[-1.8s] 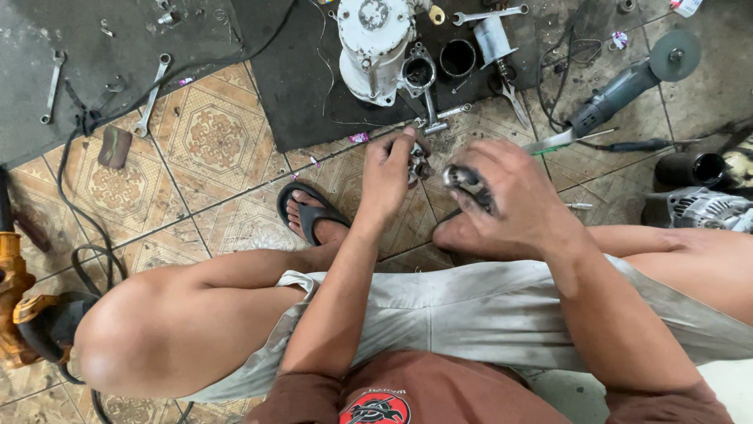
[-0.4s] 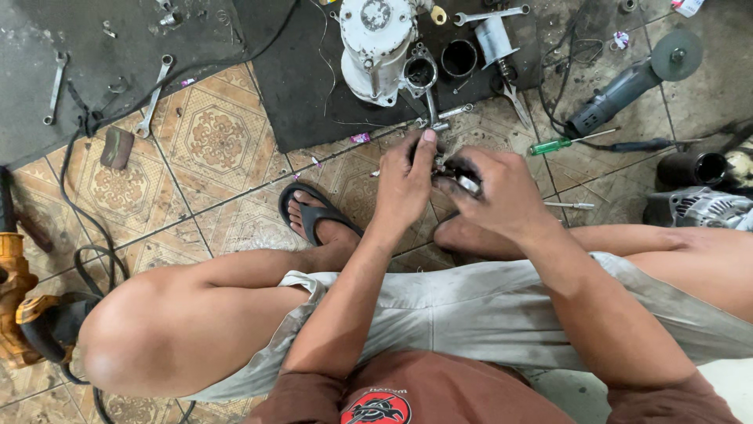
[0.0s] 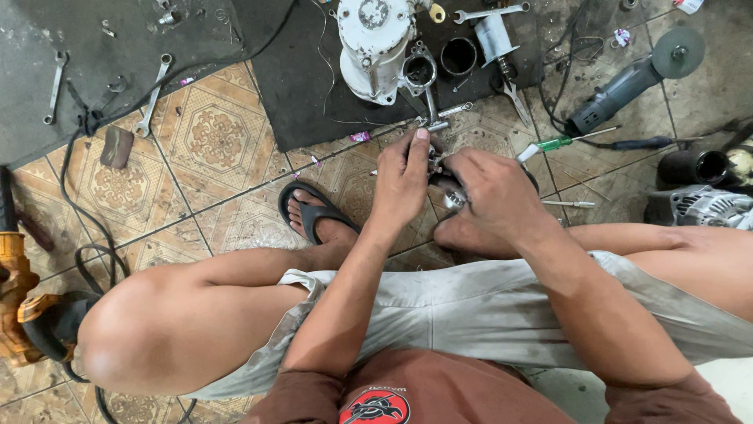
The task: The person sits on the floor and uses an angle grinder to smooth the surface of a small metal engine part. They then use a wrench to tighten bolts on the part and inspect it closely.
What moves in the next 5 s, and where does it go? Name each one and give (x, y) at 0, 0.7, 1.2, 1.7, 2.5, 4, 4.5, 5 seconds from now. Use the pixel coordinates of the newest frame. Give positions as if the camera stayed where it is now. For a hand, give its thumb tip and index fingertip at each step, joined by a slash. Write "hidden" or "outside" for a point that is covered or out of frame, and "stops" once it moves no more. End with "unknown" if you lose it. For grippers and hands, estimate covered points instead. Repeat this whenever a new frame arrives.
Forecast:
round black solenoid cap: (432, 163) (460, 180) (461, 182) (463, 187) (432, 154) (450, 162) (447, 157) (365, 136)
long offset ring wrench: (455, 198) (485, 206) (484, 207) (487, 209) (482, 190) (463, 239) (466, 234) (437, 203)
left hand: (423, 132)/(428, 150) (481, 221)/(470, 137) (487, 222)/(474, 148) (489, 228)/(477, 152) (438, 145)/(439, 131) (452, 177)/(457, 138) (455, 167)/(450, 130) (344, 112)/(365, 117)
right hand: (453, 201)/(449, 165) (466, 196)/(462, 183) (474, 196)/(476, 171) (475, 201)/(465, 179) (446, 181)/(446, 174) (440, 182)/(438, 186) (441, 181)/(435, 174) (434, 230)/(427, 201)

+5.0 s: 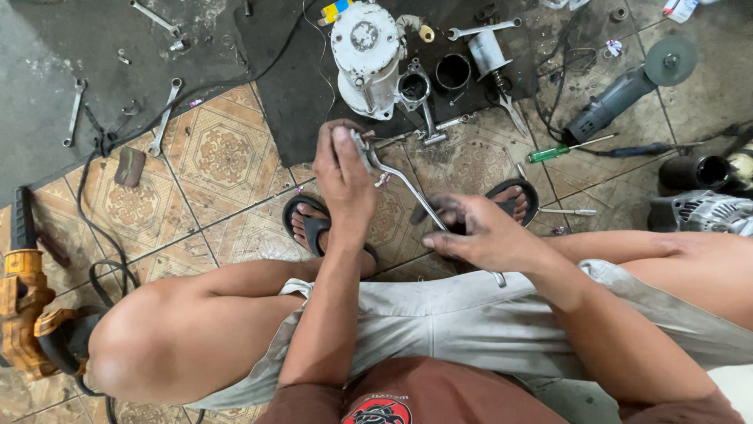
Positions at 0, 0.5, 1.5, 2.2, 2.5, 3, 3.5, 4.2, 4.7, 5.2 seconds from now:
round black solenoid cap: (359, 151) (403, 200) (352, 148) (343, 151) (405, 187) (400, 176) (411, 183) (407, 177) (381, 153) (383, 153)
long offset ring wrench: (432, 213) (470, 169) (432, 219) (444, 201) (461, 198) (466, 160) (463, 186) (481, 158) (446, 192) (474, 174)
left hand: (337, 128)/(359, 132) (411, 168)/(399, 190) (337, 119)/(353, 143) (354, 131)/(343, 151) (405, 148)/(406, 178) (417, 164)/(409, 175) (417, 152)/(412, 175) (421, 166)/(412, 180) (371, 119)/(380, 140) (396, 141)/(378, 157)
right hand: (429, 240)/(423, 211) (501, 154)/(503, 139) (454, 254)/(457, 245) (468, 231)/(477, 211) (461, 213)/(467, 202) (482, 159)/(474, 143) (435, 205)/(440, 196) (447, 208)/(444, 193) (445, 201)/(448, 195) (463, 191)/(465, 176)

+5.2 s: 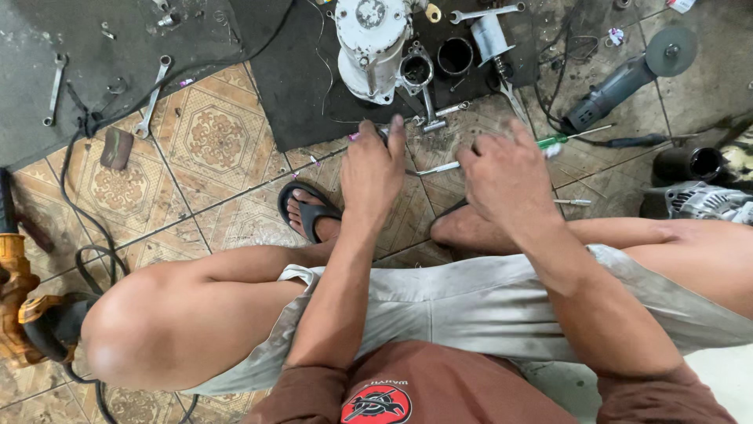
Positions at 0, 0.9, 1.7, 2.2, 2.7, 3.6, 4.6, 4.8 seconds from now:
round black solenoid cap: (384, 138) (419, 150) (419, 147) stops
long offset ring wrench: (476, 160) (460, 163) stops
left hand: (398, 125)/(378, 142) (422, 125)/(421, 138) (424, 124)/(423, 135) (422, 122)/(415, 130) (422, 124)/(419, 135) (416, 121)/(414, 138) stops
right hand: (465, 178)/(467, 163) (434, 160)/(438, 167) (438, 169)/(439, 159) (437, 173)/(440, 151) (430, 182)/(436, 154) (432, 172)/(433, 157) (435, 171)/(436, 162) (435, 174)/(438, 153)

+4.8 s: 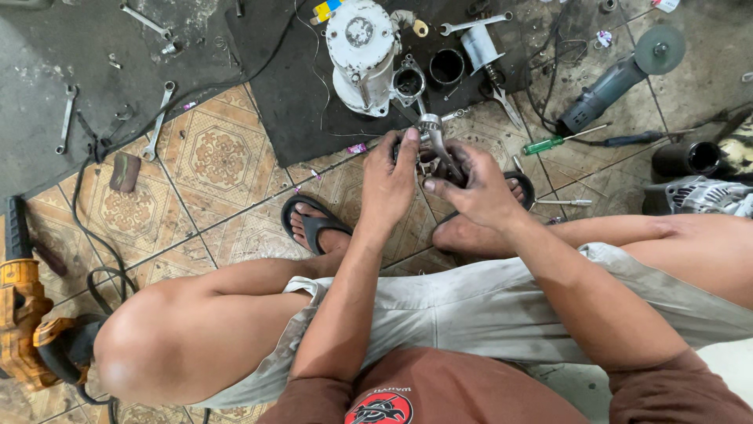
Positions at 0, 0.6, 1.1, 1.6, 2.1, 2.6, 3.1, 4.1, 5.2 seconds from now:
right hand: (430, 182)/(432, 162) (430, 173)/(433, 177) (428, 179)/(435, 170) (430, 181)/(432, 159) (432, 175)/(432, 167) (428, 176)/(433, 167) (438, 172)/(440, 147) (426, 177)/(430, 176) (424, 179)/(422, 167)

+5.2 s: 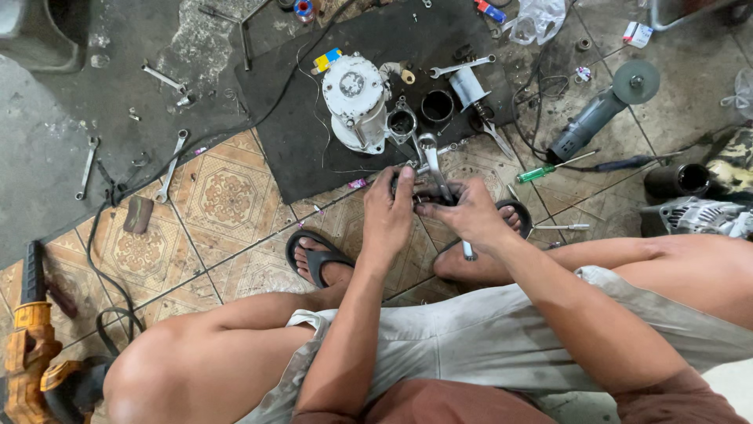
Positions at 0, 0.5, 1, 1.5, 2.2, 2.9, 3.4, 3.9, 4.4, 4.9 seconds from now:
round black solenoid cap: (405, 188) (377, 179) (386, 191) (389, 190) (388, 189) (384, 191) (393, 194) (384, 189) (385, 179) (376, 173)
long offset ring wrench: (448, 196) (453, 175) (433, 208) (435, 207) (477, 179) (464, 113) (476, 161) (460, 163) (483, 189) (476, 184)
left hand: (406, 170)/(406, 178) (372, 158)/(378, 169) (375, 164)/(391, 180) (378, 166)/(393, 181) (373, 161)/(393, 183) (362, 164)/(398, 179) (372, 165)/(408, 181) (361, 165)/(400, 174) (359, 165)/(391, 167) (349, 164)/(383, 161)
right hand: (421, 210)/(419, 199) (428, 186)/(434, 176) (416, 201)/(413, 184) (418, 201)/(414, 180) (459, 178)/(472, 161) (469, 121)/(459, 138) (456, 186)/(456, 185) (455, 159)/(460, 175) (466, 184)/(486, 176) (410, 190)/(412, 168)

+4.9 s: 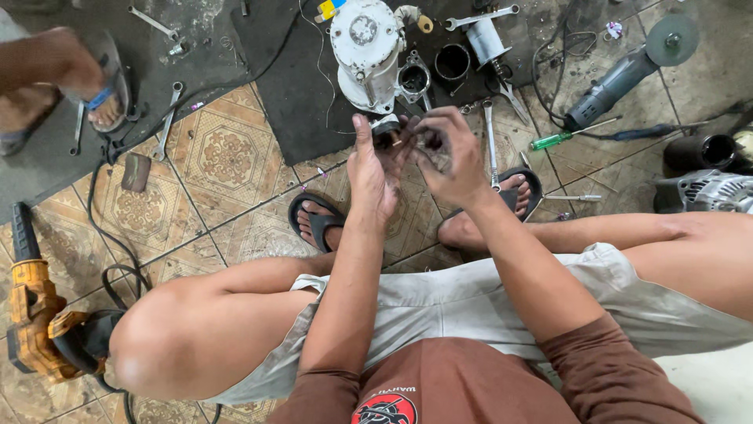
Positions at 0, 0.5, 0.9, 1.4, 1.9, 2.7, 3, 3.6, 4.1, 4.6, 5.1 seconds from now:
round black solenoid cap: (384, 132) (389, 133) (369, 130) (386, 133) (413, 138) (406, 157) (419, 146) (420, 147) (391, 129) stops
small copper contact bolt: hidden (403, 141) (407, 139) (458, 116) (458, 128) (457, 150) (465, 135) (461, 132) (470, 112) stops
left hand: (355, 121)/(391, 120) (364, 121)/(395, 123) (334, 123)/(379, 117) (347, 117)/(406, 124) (372, 118)/(422, 133) (371, 121)/(417, 139) (379, 122)/(422, 142) (376, 126)/(429, 149) (357, 117)/(400, 130) stops
right hand: (420, 152)/(424, 128) (408, 155)/(415, 137) (418, 146)/(425, 129) (444, 126)/(445, 104) (429, 148)/(429, 117) (419, 185)/(430, 138) (440, 156)/(439, 123) (445, 145)/(438, 121) (470, 122)/(460, 80) (469, 123)/(470, 65) (464, 127)/(470, 70)

